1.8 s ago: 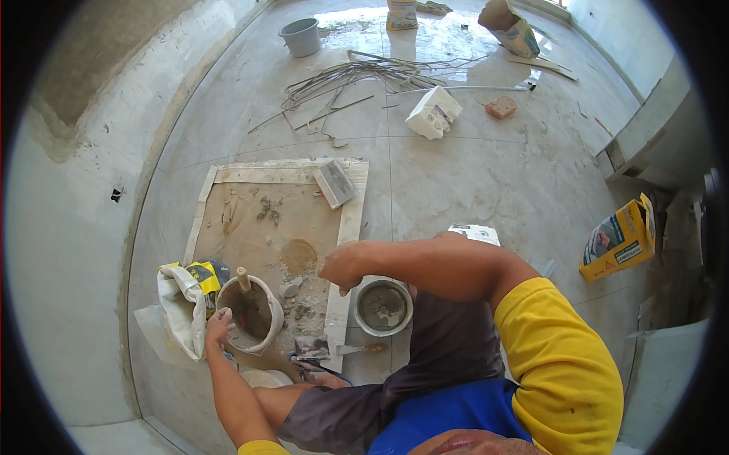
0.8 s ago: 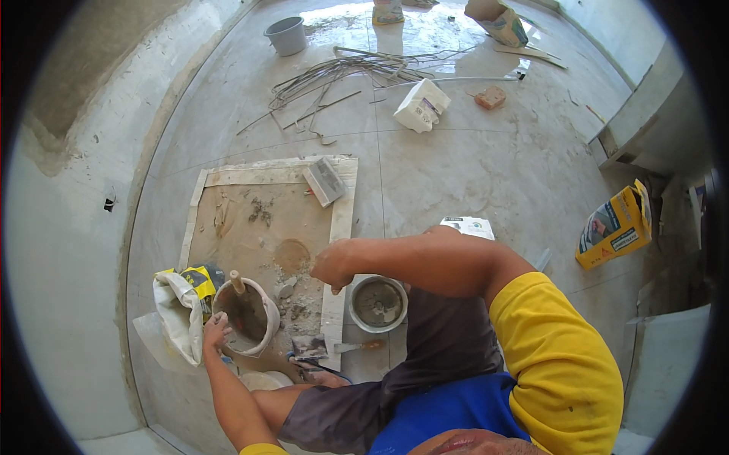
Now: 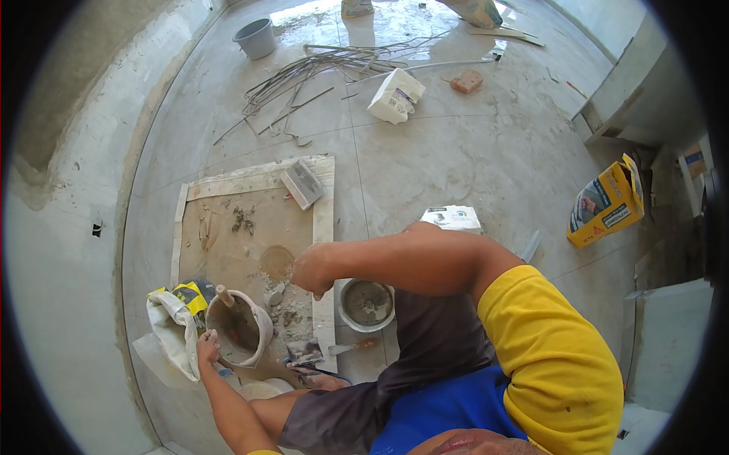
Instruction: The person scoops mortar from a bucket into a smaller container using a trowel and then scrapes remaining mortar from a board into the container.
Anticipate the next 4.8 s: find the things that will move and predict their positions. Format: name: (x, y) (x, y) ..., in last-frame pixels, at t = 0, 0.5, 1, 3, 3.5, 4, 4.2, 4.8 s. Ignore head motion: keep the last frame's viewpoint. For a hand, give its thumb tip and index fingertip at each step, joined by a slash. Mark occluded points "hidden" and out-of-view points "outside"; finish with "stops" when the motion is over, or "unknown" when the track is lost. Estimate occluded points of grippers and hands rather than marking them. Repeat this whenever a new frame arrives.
left hand: (214, 330)/(214, 330) (210, 341)/(214, 343) (222, 344)/(219, 354) (213, 334)/(216, 338) stops

